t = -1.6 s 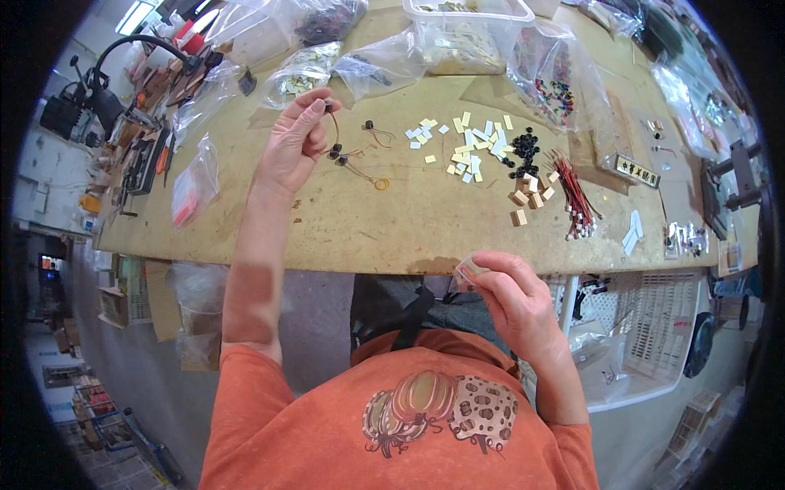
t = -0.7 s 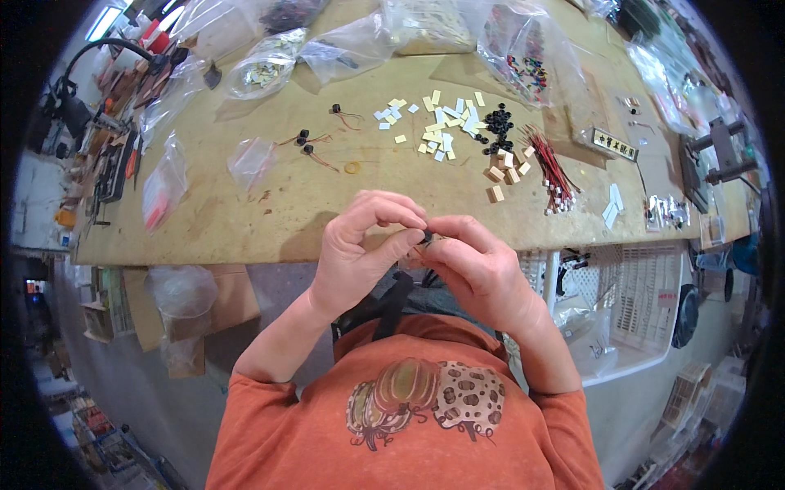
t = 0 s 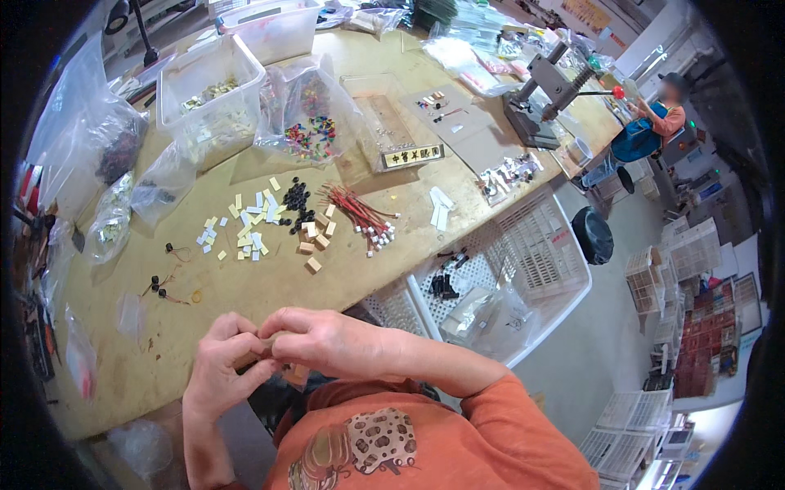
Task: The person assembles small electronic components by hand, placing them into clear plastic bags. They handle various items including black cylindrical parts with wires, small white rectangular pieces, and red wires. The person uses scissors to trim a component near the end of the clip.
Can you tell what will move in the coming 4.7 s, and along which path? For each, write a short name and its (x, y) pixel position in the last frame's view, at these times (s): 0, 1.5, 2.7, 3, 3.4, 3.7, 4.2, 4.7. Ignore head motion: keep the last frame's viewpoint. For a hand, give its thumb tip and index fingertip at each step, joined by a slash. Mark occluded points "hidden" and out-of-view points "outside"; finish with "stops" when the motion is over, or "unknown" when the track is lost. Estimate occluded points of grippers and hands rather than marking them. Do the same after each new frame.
small clear zip bag: (272, 347) (269, 221) (267, 227) (265, 228) (266, 227) (265, 218) stops
pinch of tiny metal parts: hidden hidden (405, 123) (406, 120) (405, 119) (387, 123) (279, 212) hidden
left hand: (275, 362)/(263, 353) (256, 238)/(249, 240) (260, 245)/(251, 243) (261, 245)/(252, 243) (262, 244)/(252, 243) (261, 237)/(252, 237) (271, 239)/(260, 239) (264, 240)/(258, 238)
right hand: (291, 365)/(280, 356) (395, 159)/(400, 142) (408, 114)/(397, 111) (407, 111)/(397, 109) (405, 113)/(397, 109) (393, 115)/(383, 110) (296, 169)/(279, 198) (294, 169)/(284, 179)

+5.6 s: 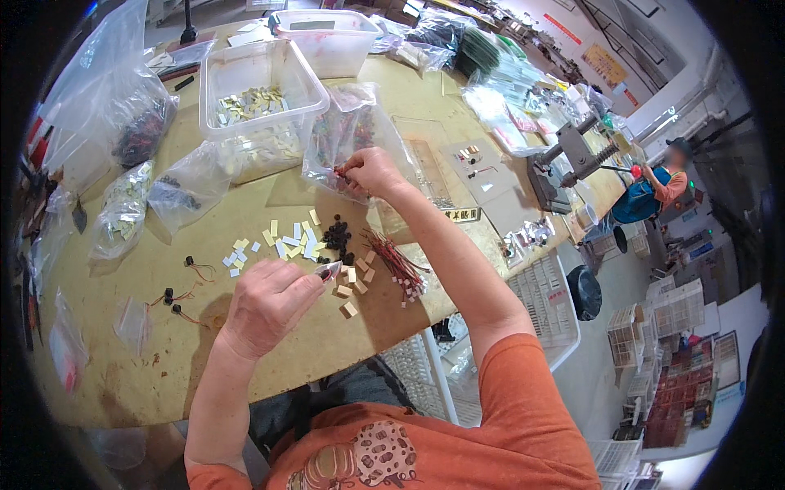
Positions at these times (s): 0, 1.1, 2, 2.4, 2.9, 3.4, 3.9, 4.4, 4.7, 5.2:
small clear zip bag: (329, 273) (328, 270) (318, 260) (317, 262) (319, 255) (317, 253) (324, 268) (329, 269) (332, 281) (334, 277)
handful of colored LEDs: (342, 173) (361, 172) (345, 251) hidden hidden hidden hidden hidden hidden hidden
single colored LED: hidden hidden hidden hidden hidden (359, 163) (314, 248) hidden hidden hidden
left hand: (318, 288)/(312, 286) (318, 288)/(314, 284) (313, 278)/(308, 275) (316, 279)/(312, 274) (311, 272)/(306, 269) (308, 271)/(303, 268) (312, 272)/(304, 266) (307, 263)/(312, 246) (305, 264)/(314, 243) (300, 259)/(305, 262)
right hand: (347, 174)/(342, 174) (393, 151)/(358, 165) (362, 197)/(329, 244) (350, 202)/(329, 246) (362, 177)/(364, 170) (361, 167)/(358, 166) (322, 250)/(317, 248) (346, 251)/(340, 245) (343, 253)/(338, 248) (351, 249)/(343, 249)

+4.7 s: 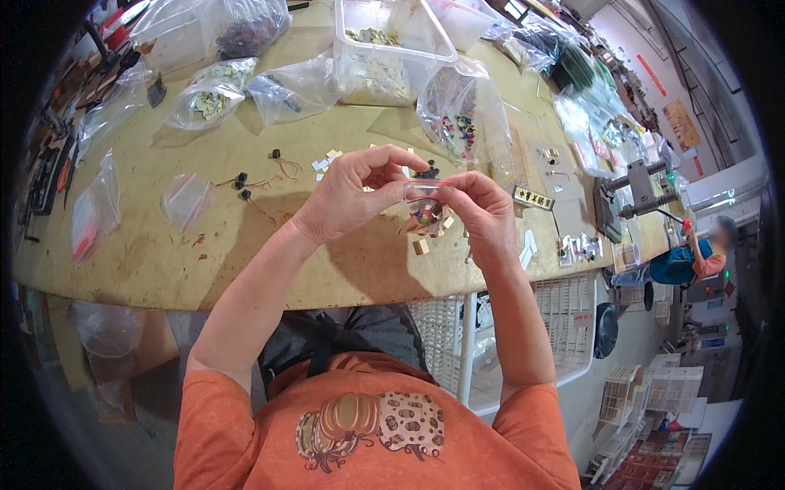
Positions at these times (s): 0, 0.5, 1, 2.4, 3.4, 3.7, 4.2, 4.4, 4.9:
small clear zip bag: (424, 209) (427, 207) (408, 203) (412, 196) (414, 221) (411, 203) (437, 196) (436, 193) (441, 228)
left hand: (406, 185)/(420, 170) (402, 179)/(404, 185) (409, 188)/(415, 186) (395, 190)/(411, 167) (404, 186)/(406, 187) (395, 169)/(400, 171) (423, 209)/(424, 206) (418, 203)/(420, 205) (409, 199)/(428, 181)
right hand: (443, 187)/(439, 183) (451, 187)/(442, 185) (423, 190)/(424, 186) (429, 188)/(431, 189) (430, 202)/(423, 203) (430, 214)/(421, 207) (437, 219)/(434, 215) (442, 215)/(432, 213) (447, 227)/(439, 221)

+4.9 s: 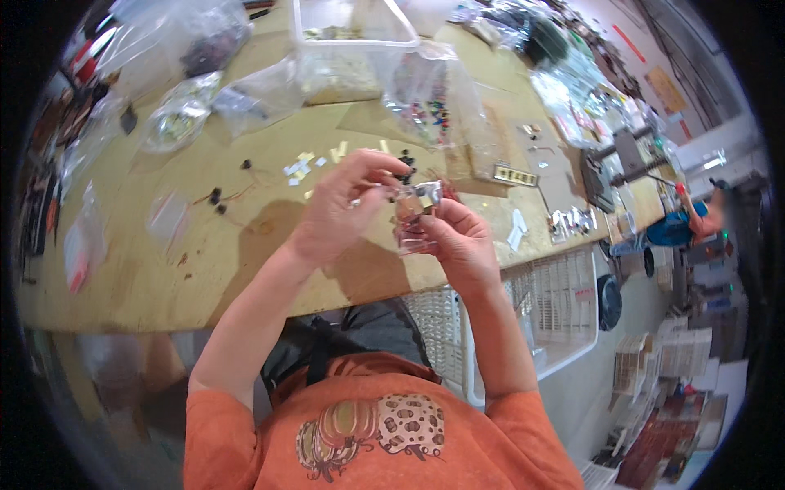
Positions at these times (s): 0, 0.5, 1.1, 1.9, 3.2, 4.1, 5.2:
small clear zip bag: (417, 217) (545, 221) (552, 223) hidden hidden hidden hidden
small clear zip bag: hidden hidden hidden (168, 218) (368, 299) (361, 309) (357, 278)
left hand: (379, 191)/(396, 171) (353, 177)/(364, 165) (326, 151)/(332, 148) (164, 224)/(154, 221) (342, 313)/(356, 304) (348, 305)/(345, 305) (343, 295)/(339, 292)
right hand: (423, 215)/(414, 210) (548, 219)/(546, 217) (567, 222)/(571, 216) (479, 233)/(474, 224) (367, 298)/(356, 309) (361, 308)/(372, 318) (521, 222)/(515, 208)

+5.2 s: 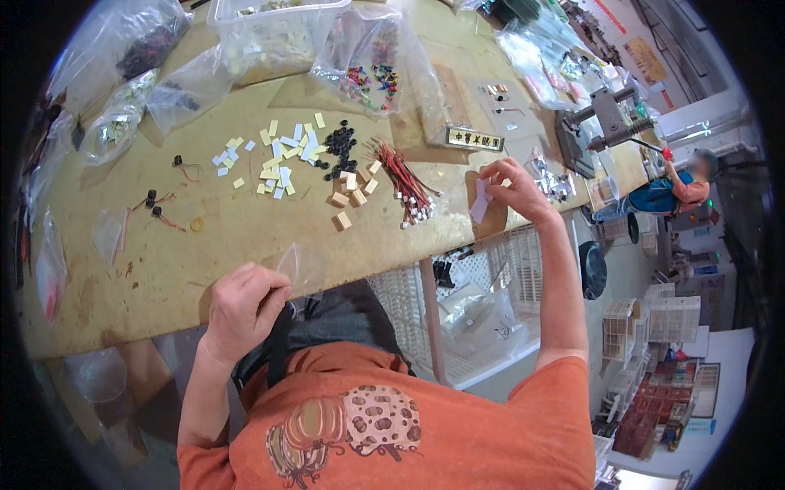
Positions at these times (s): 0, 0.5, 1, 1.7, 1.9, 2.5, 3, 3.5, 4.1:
small clear zip bag: (298, 268) (310, 264) (343, 290) (348, 308) (346, 300) (332, 296) (332, 287) (328, 288) (328, 297)
white rectangular strip: (486, 187) (501, 177) (355, 288) (342, 308) (337, 303) hidden hidden hidden hidden
red and black wire with white connector: hidden hidden hidden hidden (440, 186) (454, 173) (376, 257) (332, 281) (334, 309)
left hand: (286, 288)/(279, 286) (299, 288)/(292, 287) (332, 319)/(326, 316) (333, 332)/(337, 326) (330, 325)/(327, 323) (323, 314)/(317, 309) (328, 311)/(322, 308) (318, 309)/(311, 308) (320, 317)/(314, 311)
right hand: (492, 193)/(484, 178) (507, 176)/(507, 175) (366, 288)/(361, 283) (396, 295)/(376, 288) (446, 191)/(443, 181) (453, 188)/(453, 187) (345, 288)/(339, 277) (338, 292)/(324, 274) (347, 305)/(339, 300)

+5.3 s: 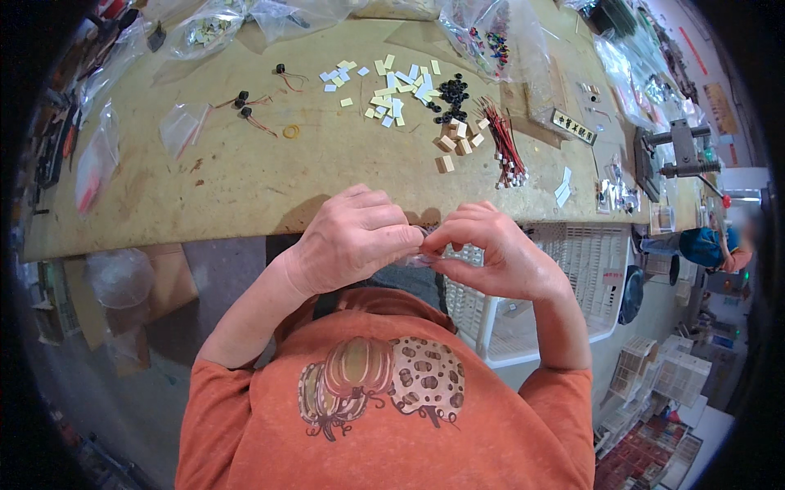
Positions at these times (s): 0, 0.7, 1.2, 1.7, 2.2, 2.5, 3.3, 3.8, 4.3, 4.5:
small clear zip bag: (420, 249) (444, 244) (450, 227) (427, 228) (429, 230) (428, 226) (445, 225) (411, 226) stops
small wooden block: (444, 164) (444, 164) (433, 160) (435, 198) (438, 222) hidden hidden hidden hidden hidden
small white rectangular pad: hidden hidden hidden hidden hidden hidden hidden hidden (333, 82) (338, 100)
left hand: (408, 251)/(410, 241) (445, 164)/(441, 138) (426, 170)/(433, 153) (424, 216)/(435, 183) (405, 237)/(424, 221) (409, 139)/(420, 132) (442, 211)/(450, 204) (379, 105)/(381, 100) (331, 90)/(331, 87) (337, 109)/(335, 100)
right hand: (438, 261)/(433, 252) (456, 262)/(455, 254) (465, 252)/(462, 238) (443, 246)/(435, 232) (437, 251)/(430, 234) (445, 250)/(440, 235) (449, 248)/(448, 230) (428, 258)/(426, 238) stops

